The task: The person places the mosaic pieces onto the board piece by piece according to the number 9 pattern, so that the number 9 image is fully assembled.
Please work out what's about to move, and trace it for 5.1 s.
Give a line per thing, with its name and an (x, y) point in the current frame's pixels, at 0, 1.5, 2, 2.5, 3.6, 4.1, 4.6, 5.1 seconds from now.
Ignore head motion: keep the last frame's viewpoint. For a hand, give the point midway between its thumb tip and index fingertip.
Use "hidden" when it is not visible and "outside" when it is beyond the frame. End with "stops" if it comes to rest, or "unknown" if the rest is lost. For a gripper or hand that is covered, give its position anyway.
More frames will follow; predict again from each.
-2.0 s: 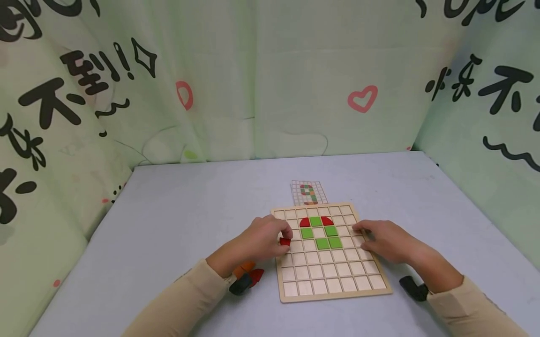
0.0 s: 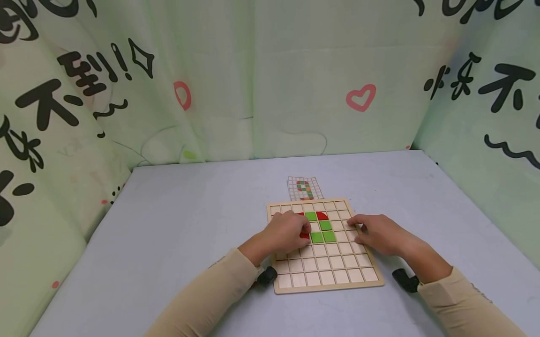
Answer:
left hand: (315, 237) (313, 235) (309, 233) (294, 232) (263, 236) (251, 242) (248, 247) (248, 248)

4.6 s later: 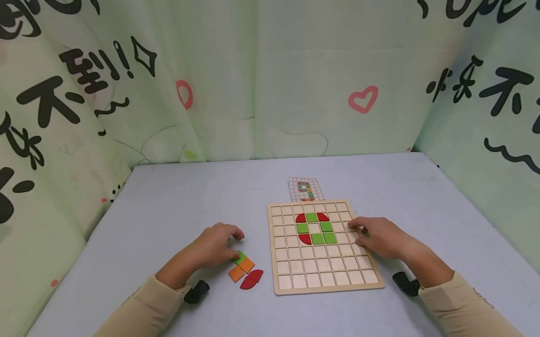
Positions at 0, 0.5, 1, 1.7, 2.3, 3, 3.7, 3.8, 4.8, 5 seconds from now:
green square tile: (240, 257) (240, 257) (240, 257) (240, 249) (244, 246) (247, 244) (248, 246) (248, 246) (278, 242) (281, 243)
left hand: (249, 247) (248, 249) (248, 251) (247, 248) (251, 244) (255, 244) (255, 244) (254, 244) (283, 240) (288, 242)

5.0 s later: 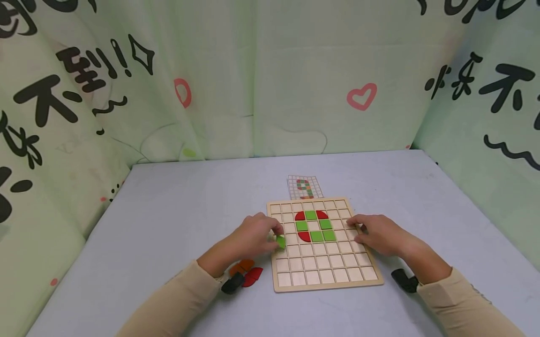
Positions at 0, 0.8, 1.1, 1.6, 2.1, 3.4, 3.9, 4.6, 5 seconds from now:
green square tile: (280, 242) (304, 244) (311, 244) (320, 247) (325, 250) (333, 248) stops
left hand: (288, 240) (309, 241) (316, 242) (326, 244) (332, 246) (335, 246) (339, 247) (340, 246) (331, 241)

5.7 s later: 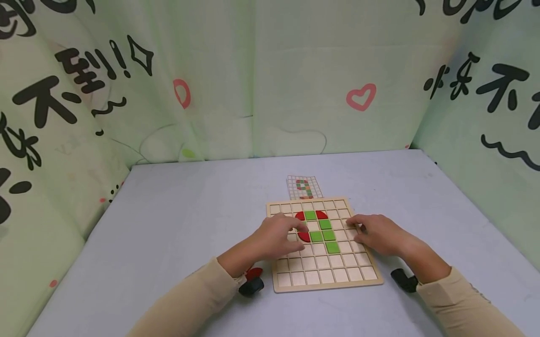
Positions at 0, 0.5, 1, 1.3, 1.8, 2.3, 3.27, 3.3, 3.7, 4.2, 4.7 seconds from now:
orange square tile: hidden (247, 265) (247, 265) (247, 265) (247, 265) (248, 264) (247, 259) (247, 259) (250, 256) (250, 254) (251, 251)
left hand: (312, 238) (297, 235) (282, 236) (276, 237) (264, 243) (262, 251) (260, 256) (260, 256) (259, 254) stops

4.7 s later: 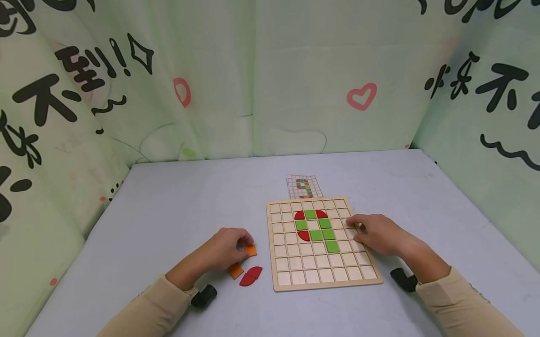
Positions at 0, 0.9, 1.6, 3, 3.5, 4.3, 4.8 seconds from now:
orange square tile: (251, 250) (248, 247) (248, 247) (286, 247) (305, 250) (321, 257) (329, 259)
left hand: (258, 249) (257, 247) (254, 245) (291, 246) (309, 250) (325, 255) (333, 257)

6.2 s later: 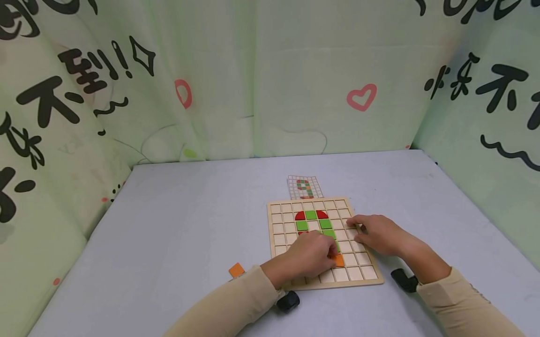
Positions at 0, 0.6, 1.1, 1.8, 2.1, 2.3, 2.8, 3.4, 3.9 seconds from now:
left hand: (341, 259) (340, 258) (339, 257) (337, 261) (335, 260) (331, 258) (312, 249) (292, 243) (275, 243)

